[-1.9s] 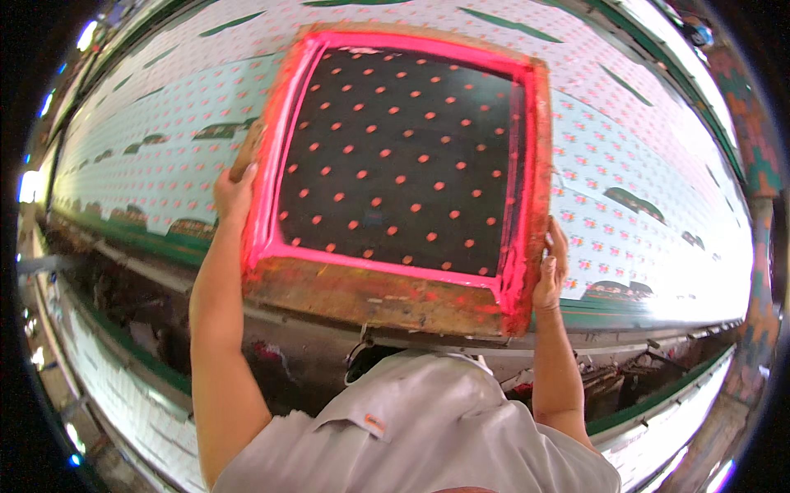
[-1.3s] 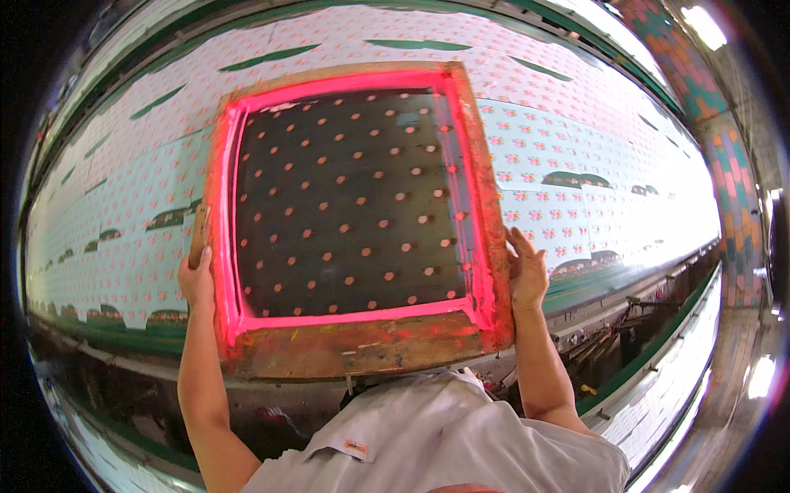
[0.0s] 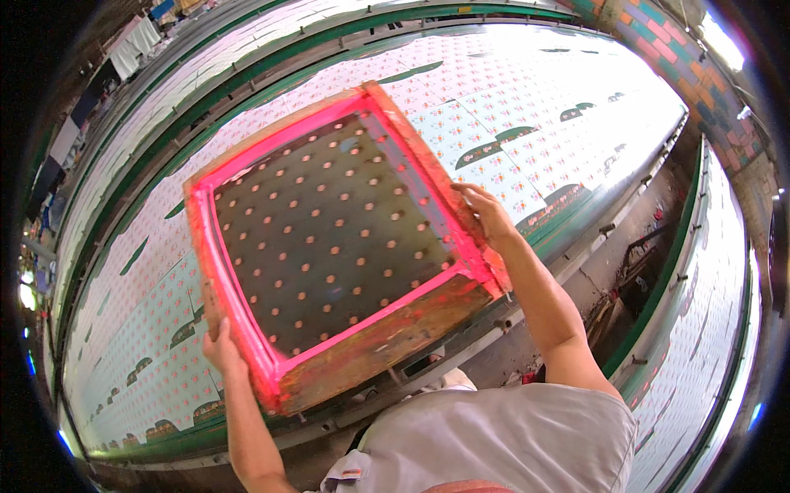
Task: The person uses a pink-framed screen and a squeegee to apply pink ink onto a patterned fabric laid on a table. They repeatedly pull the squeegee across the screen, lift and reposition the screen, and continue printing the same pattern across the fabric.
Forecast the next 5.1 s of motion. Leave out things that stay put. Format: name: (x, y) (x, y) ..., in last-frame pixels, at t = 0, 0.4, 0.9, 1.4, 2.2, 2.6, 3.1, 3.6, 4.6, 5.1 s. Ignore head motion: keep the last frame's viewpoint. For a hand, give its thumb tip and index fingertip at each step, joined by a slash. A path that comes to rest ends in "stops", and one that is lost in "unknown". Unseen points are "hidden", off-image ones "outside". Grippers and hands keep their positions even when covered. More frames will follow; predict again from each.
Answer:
pink-edged wooden printing screen: (323, 237) (375, 219) (387, 204) (392, 208) (377, 229) (383, 223) (392, 214) (394, 213) (398, 207) (385, 206)
wooden squeegee: (385, 343) (436, 321) (456, 300) (454, 293) (458, 290) (454, 288) (437, 269) (433, 248) (372, 161) (353, 125)
left hand: (224, 319)/(220, 319) (280, 299)/(271, 301) (302, 278)/(294, 286) (300, 274)/(299, 286) (320, 268)/(295, 267) (316, 262)/(292, 266) (299, 271)/(303, 274) (292, 270)/(279, 275) (299, 278)/(283, 281) (305, 284)/(286, 286)
right hand: (466, 190)/(451, 185) (525, 171)/(512, 169) (539, 167)/(526, 158) (531, 186)/(527, 171) (502, 310)/(484, 296) (485, 292)/(468, 279) (448, 265)/(435, 260) (443, 246)/(434, 237) (389, 159)/(376, 154) (357, 119)/(342, 116)

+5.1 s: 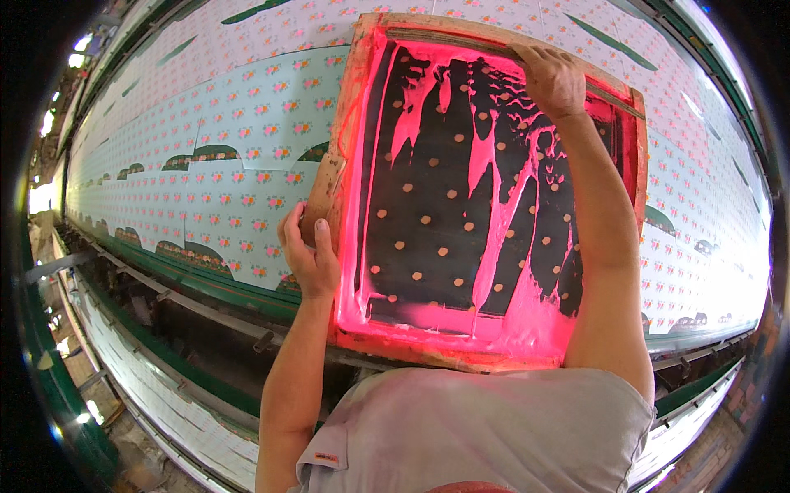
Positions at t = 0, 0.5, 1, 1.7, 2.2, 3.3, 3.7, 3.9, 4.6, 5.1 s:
pink-edged wooden printing screen: (481, 191) (484, 198) (477, 221) (488, 205) (502, 206) (301, 267) (157, 305) (163, 291) (164, 300) (163, 245)
wooden squeegee: (518, 62) (512, 79) (499, 223) (470, 345) (475, 335) (337, 378) (223, 382) (225, 367) (236, 372) (219, 307)
left hand: (321, 221)/(300, 205) (320, 216)/(301, 200) (317, 204)/(311, 188) (337, 189)/(314, 178) (327, 191)/(315, 194) (143, 274)/(145, 257) (122, 345)/(125, 338) (131, 349)/(134, 344) (136, 388)/(136, 381) (132, 318)/(135, 312)
right hand: (529, 59)/(513, 41) (522, 79)/(502, 66) (511, 227)/(498, 211) (456, 360)/(461, 335) (620, 328)/(619, 314) (554, 364)/(543, 308) (271, 343)/(265, 293) (250, 311)/(246, 271) (261, 267)/(253, 246) (235, 233)/(233, 205)

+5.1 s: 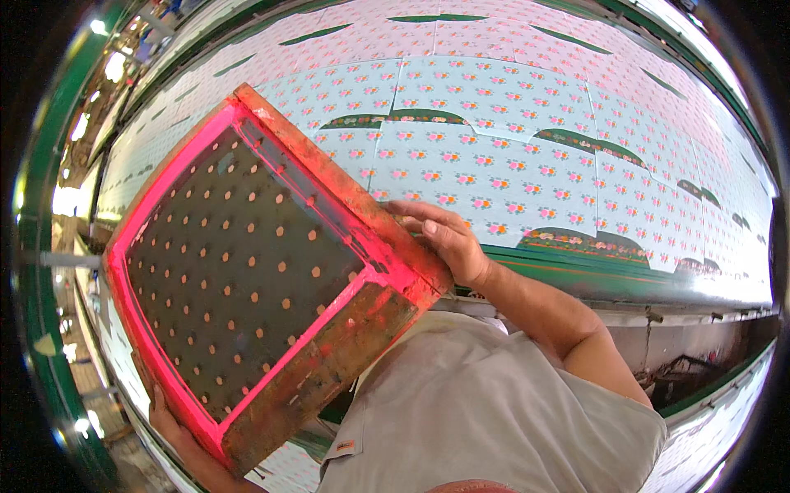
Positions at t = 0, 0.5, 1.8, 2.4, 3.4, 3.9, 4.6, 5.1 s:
pink-edged wooden printing screen: (237, 271) (240, 141) (323, 138) (348, 127) (485, 155) (477, 161) stops
wooden squeegee: (327, 370) (263, 218) (309, 242) (337, 235) (473, 268) (472, 266) (482, 236) (442, 139)
left hand: (157, 384)/(161, 378) (153, 185)/(159, 185) (236, 161)/(235, 162) (243, 143)/(244, 144) (360, 160)/(353, 160) (370, 164)/(361, 169) (368, 121)/(356, 117) (364, 126)/(349, 118)
right hand: (427, 222)/(388, 205) (365, 109)/(364, 96) (444, 223)/(449, 206) (502, 212)/(503, 196) (607, 253)/(610, 241) (499, 299)/(495, 272) (498, 240)/(482, 228) (463, 140)/(434, 137)

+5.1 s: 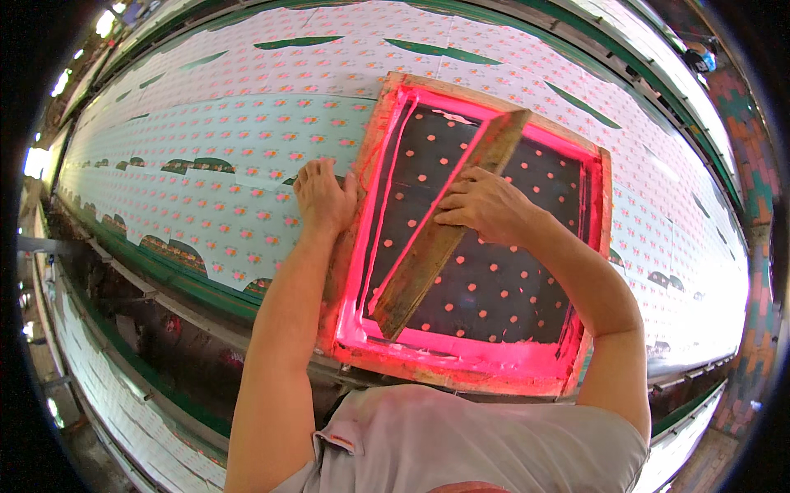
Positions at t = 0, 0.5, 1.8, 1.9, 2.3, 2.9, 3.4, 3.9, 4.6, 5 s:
pink-edged wooden printing screen: (479, 234) (478, 228) (475, 246) (475, 245) (478, 237) (498, 247) (486, 239) (487, 233) (627, 326) (663, 336)
wooden squeegee: (447, 222) (404, 195) (478, 348) (475, 359) (462, 371) (458, 356) (448, 360) (442, 359) (578, 417) (615, 415)
left hand: (349, 176)/(331, 160) (345, 181)/(330, 162) (356, 162)/(341, 148) (356, 160)/(342, 146) (353, 159)/(344, 143) (290, 199)/(280, 201) (279, 208)/(276, 209) (280, 205)/(274, 208) (463, 366)/(429, 319) (540, 418)/(503, 382)
right hand: (471, 225)/(438, 218) (419, 196)/(391, 198) (507, 352)/(491, 343) (498, 365)/(485, 353) (456, 386)/(460, 361) (576, 372)/(590, 357) (578, 346)/(589, 321) (613, 353)/(603, 323) (665, 370)/(660, 343) (685, 373)/(683, 350)

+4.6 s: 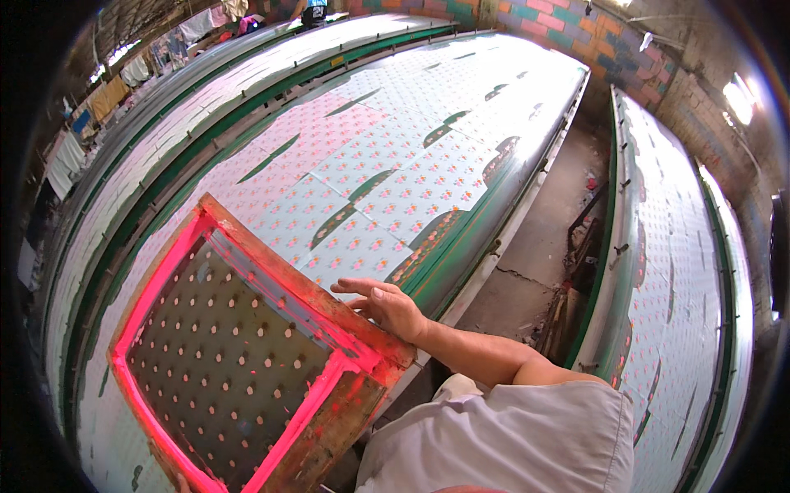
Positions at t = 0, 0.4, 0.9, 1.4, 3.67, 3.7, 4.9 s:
pink-edged wooden printing screen: (225, 364) (290, 300) (308, 235) (409, 138) (451, 146) stops
wooden squeegee: (331, 438) (402, 381) (441, 331) (496, 200) (501, 149) (499, 149) (478, 171)
left hand: (181, 474)/(170, 463) (211, 479)/(194, 470) (191, 424)/(190, 428) (304, 267)/(287, 287) (407, 193)/(399, 221) (406, 193)/(399, 221) (402, 197)/(391, 216)
right hand: (372, 287)/(341, 280) (448, 218)/(411, 217) (484, 153)/(443, 161) (496, 110)/(472, 111) (513, 139)/(503, 137) (512, 139)/(501, 136) (488, 160)/(476, 166)

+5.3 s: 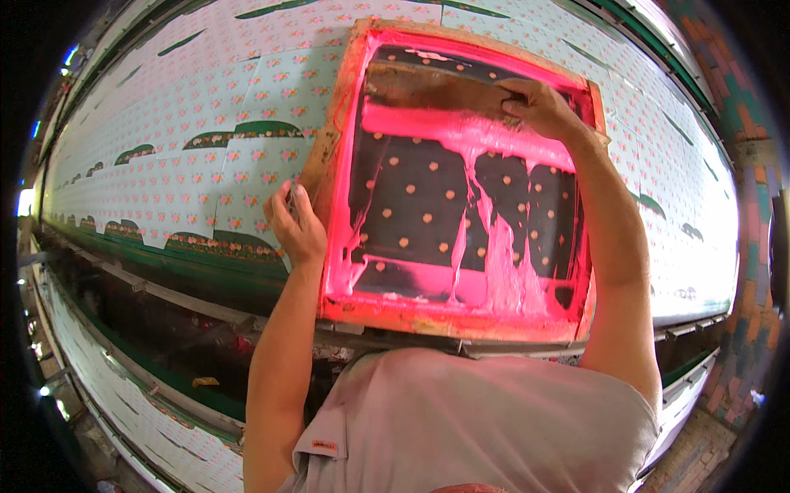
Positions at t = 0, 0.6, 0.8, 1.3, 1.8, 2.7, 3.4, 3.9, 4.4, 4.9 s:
pink-edged wooden printing screen: (469, 182) (458, 169) (457, 170) (460, 179) (458, 193) (493, 189) (477, 175) (497, 173) (592, 194) (666, 229)
wooden squeegee: (475, 99) (481, 52) (481, 50) (479, 118) (466, 258) (460, 305) (450, 313) (461, 319) (548, 326) (642, 319)
left hand: (300, 188)/(289, 183) (297, 195)/(286, 189) (297, 193)/(285, 187) (300, 184)/(292, 178) (301, 173)/(295, 167) (296, 165)/(277, 168) (296, 172)/(281, 181) (291, 170)/(279, 173) (348, 150)/(333, 149) (576, 203)/(560, 198)
right hand: (502, 108)/(493, 90) (492, 54)/(478, 40) (490, 54)/(477, 45) (496, 125)/(478, 117) (482, 262)/(466, 247) (565, 331)/(576, 310) (599, 262)/(604, 244) (632, 273)/(623, 244) (691, 272)/(681, 240) (703, 268)/(695, 254)

